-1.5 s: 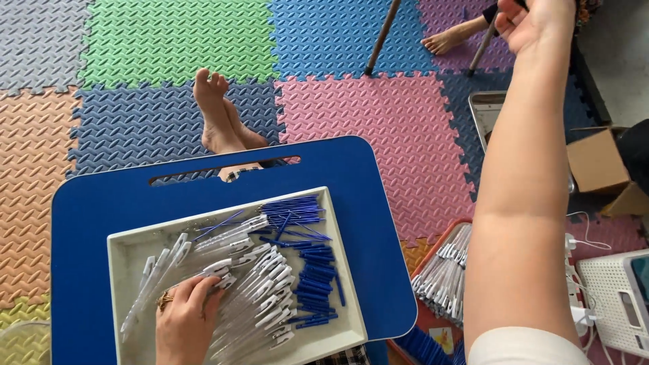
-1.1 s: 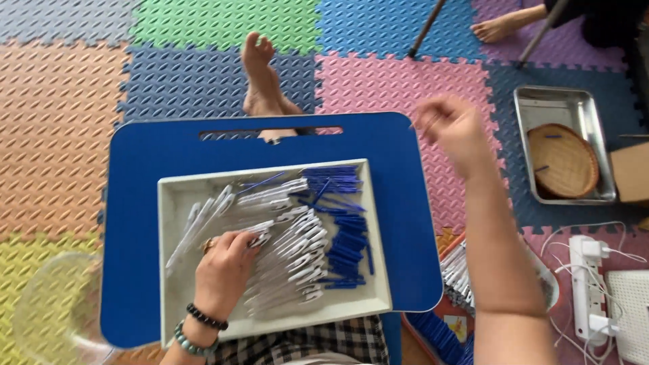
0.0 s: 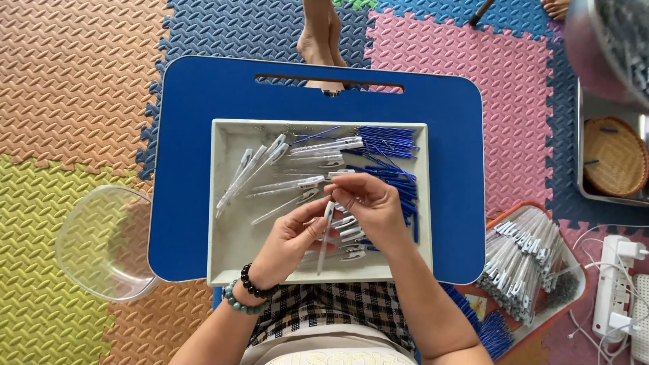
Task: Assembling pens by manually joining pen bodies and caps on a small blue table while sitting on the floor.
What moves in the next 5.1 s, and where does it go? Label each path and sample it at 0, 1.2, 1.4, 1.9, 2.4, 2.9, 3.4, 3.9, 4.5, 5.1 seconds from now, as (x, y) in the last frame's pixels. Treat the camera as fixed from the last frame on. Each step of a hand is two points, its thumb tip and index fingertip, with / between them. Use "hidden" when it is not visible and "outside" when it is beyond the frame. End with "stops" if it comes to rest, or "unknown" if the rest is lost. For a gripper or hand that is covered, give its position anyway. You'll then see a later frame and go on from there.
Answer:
clear pen barrel with white clip: (326, 235) (328, 231) (329, 236) (328, 266) (312, 246) (285, 212) (320, 229) (323, 226) (324, 216) (320, 216)
thin blue ink refill: hidden (383, 168) (360, 190) (337, 254) hidden hidden hidden hidden hidden hidden
short blue pen plunger: hidden hidden hidden hidden (356, 158) (353, 161) (354, 155) (351, 173) (344, 181) hidden
left hand: (323, 218)/(330, 196) (326, 214)/(332, 185) (329, 220)/(336, 189) (337, 253)/(351, 230) (309, 229)/(317, 196) (281, 189)/(276, 155) (326, 216)/(324, 180) (326, 218)/(331, 186) (325, 209)/(338, 189) (323, 192)/(337, 180)
right hand: (331, 194)/(331, 182) (394, 175)/(392, 170) (381, 190)/(379, 185) (362, 228)/(357, 223) (364, 167)/(362, 162) (359, 169)/(360, 168) (356, 175)/(356, 151) (351, 175)/(360, 155) (349, 172)/(353, 164) (343, 172)/(340, 171)

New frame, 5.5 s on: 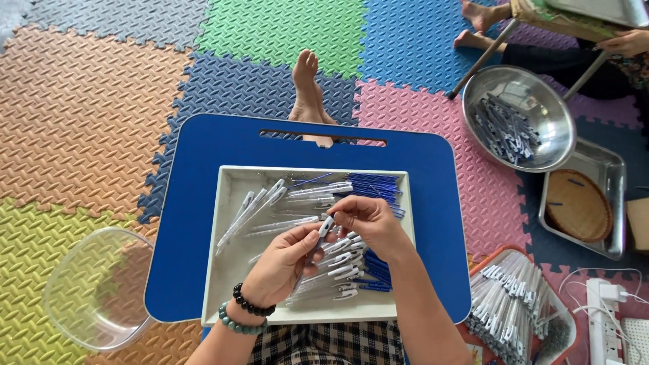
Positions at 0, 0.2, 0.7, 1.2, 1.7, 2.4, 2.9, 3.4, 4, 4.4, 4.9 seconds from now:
clear pen barrel with white clip: (314, 246) (316, 248) (314, 246) (321, 234) (319, 245) (166, 235) (154, 247) (141, 260) stops
clear pen barrel with white clip: (281, 243) (281, 243) (281, 243) (281, 243) (281, 243) (281, 243) (281, 243) (292, 244) (301, 250) (293, 254) (299, 244)
left hand: (313, 235)/(328, 225) (315, 238)/(329, 227) (320, 241)/(325, 219) (311, 258)/(319, 235) (311, 265)/(318, 242) (169, 252)/(167, 232) (148, 240)/(140, 238) (286, 255)/(294, 243) (296, 262)/(306, 250) (294, 260)/(302, 248) (293, 254)/(299, 242)
right hand: (337, 218)/(331, 213) (336, 221)/(336, 221) (334, 217)/(333, 217) (349, 201)/(346, 201) (348, 211)/(345, 209) (380, 182)/(379, 181) (365, 223)/(367, 223) (366, 222)/(365, 222) (341, 233)/(336, 233) (385, 204)/(380, 202) (391, 210)/(394, 210)

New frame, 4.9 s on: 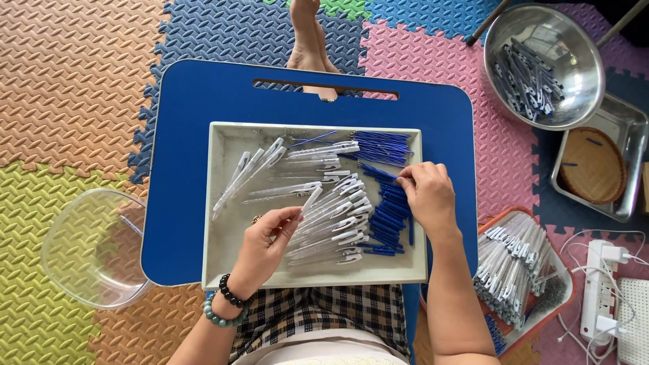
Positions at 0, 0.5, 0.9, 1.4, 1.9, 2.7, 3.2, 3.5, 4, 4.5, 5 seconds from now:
clear pen barrel with white clip: (300, 212) (295, 211) (295, 216) (302, 217) (303, 213) (311, 223) (319, 222) (319, 221) (318, 221) (315, 222) (107, 224)
thin blue ink refill: (379, 171) (345, 189) (350, 189) hidden hidden hidden hidden hidden hidden hidden hidden
short blue pen plunger: hidden hidden hidden hidden (369, 170) (351, 188) (348, 185) (344, 190) (341, 193) hidden hidden
left hand: (294, 222)/(301, 210) (289, 220)/(299, 207) (290, 222)/(301, 211) (305, 224)/(316, 213) (299, 224)/(306, 211) (305, 229)/(316, 219) (314, 233)/(322, 220) (313, 233)/(320, 220) (311, 236)/(319, 224) (309, 238)/(316, 223) (108, 246)/(108, 235)
right hand: (398, 178)/(402, 177) (372, 185)/(368, 186) (377, 183)/(373, 183) (367, 179)/(355, 174) (365, 173)/(365, 172) (346, 193)/(349, 179) (356, 179)/(355, 169) (350, 184)/(348, 180) (344, 191)/(341, 188) (337, 193)/(341, 196) (373, 168)/(373, 163)

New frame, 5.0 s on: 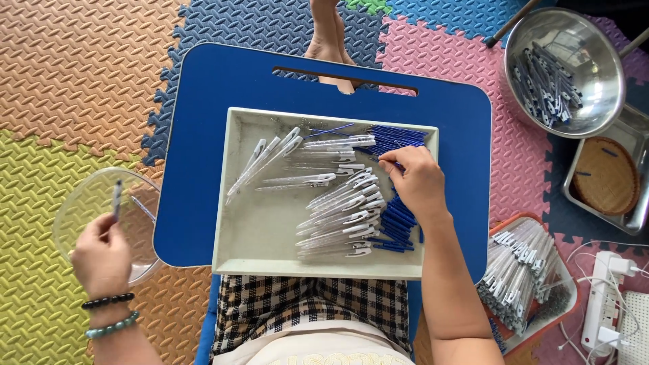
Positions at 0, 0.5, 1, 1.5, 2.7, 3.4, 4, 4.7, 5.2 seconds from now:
clear pen barrel with white clip: (115, 208) (142, 203) stops
clear pen barrel with white clip: (299, 179) (299, 179) (313, 198) (329, 208) (320, 201) (325, 212) (313, 207) (314, 201) (320, 207)
short blue pen plunger: hidden hidden hidden hidden hidden hidden (363, 145) (361, 156) (348, 185)
left hand: (114, 230)/(114, 219) (271, 184)/(282, 179) (305, 204)/(315, 192) (322, 217)/(330, 204) (313, 210)/(322, 191) (316, 218)/(330, 203) (304, 214)/(310, 193) (310, 212)/(313, 188) (316, 213)/(325, 190)
right hand: (384, 165)/(384, 160) (363, 155)/(362, 152) (352, 166)/(350, 157) (355, 179)/(356, 172) (396, 175)/(390, 175) (399, 168)/(387, 173) (366, 150)/(370, 149) (365, 166)/(364, 160) (359, 186)/(351, 180)

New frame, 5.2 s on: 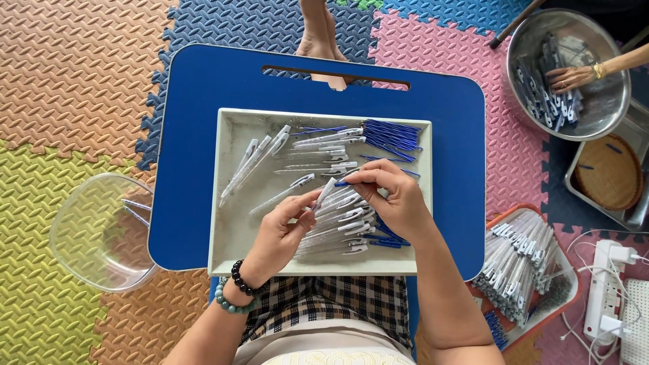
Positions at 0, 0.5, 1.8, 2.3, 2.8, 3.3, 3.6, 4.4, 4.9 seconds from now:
clear pen barrel with white clip: (315, 206) (322, 214) (318, 220) (110, 224) (124, 205) stops
clear pen barrel with white clip: (283, 194) (283, 194) (283, 194) (283, 194) (283, 191) (307, 203) (308, 205) (298, 201) (297, 186)
left hand: (313, 213)/(322, 189) (316, 223)/(328, 202) (311, 232)/(318, 208) (104, 241)/(87, 226) (277, 200)/(279, 182) (308, 215)/(309, 200) (309, 217)/(310, 202) (305, 208)/(303, 193) (301, 197)/(300, 182)
right hand: (355, 185)/(348, 179) (364, 181)/(353, 184) (345, 185)/(340, 180) (355, 168)/(352, 162) (325, 174)/(328, 172) (337, 174)/(339, 168) (339, 173)/(342, 168) (397, 160)/(397, 161) (391, 155)/(395, 155)

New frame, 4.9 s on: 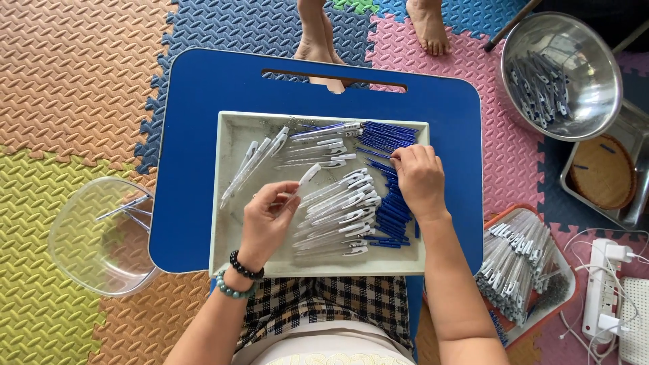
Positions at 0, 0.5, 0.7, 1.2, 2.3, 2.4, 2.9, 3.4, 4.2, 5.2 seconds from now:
clear pen barrel with white clip: (296, 189) (314, 169) (315, 170) (317, 172) (314, 174) (316, 175) (322, 176) (315, 183) (324, 175) (167, 172)
thin blue ink refill: (377, 154) (374, 155) (370, 158) (362, 151) hidden hidden hidden hidden hidden hidden
short blue pen plunger: hidden hidden hidden hidden (422, 211) (404, 207) (383, 172) (345, 159) (348, 160) hidden
left hand: (300, 199)/(299, 184) (312, 178)/(315, 167) (312, 179)/(316, 167) (314, 179)/(316, 168) (313, 182)/(315, 167) (315, 183)/(317, 169) (314, 187)/(319, 177) (314, 190)/(320, 181) (315, 188)/(321, 179) (170, 183)/(165, 170)
right hand: (390, 157)/(393, 157) (393, 157)/(393, 158) (388, 159)/(388, 158) (374, 139)/(383, 132) (432, 223)/(433, 219) (413, 218)/(416, 212) (396, 158)/(391, 152) (362, 143)/(362, 142) (357, 152)/(355, 150) (337, 168)/(340, 168)

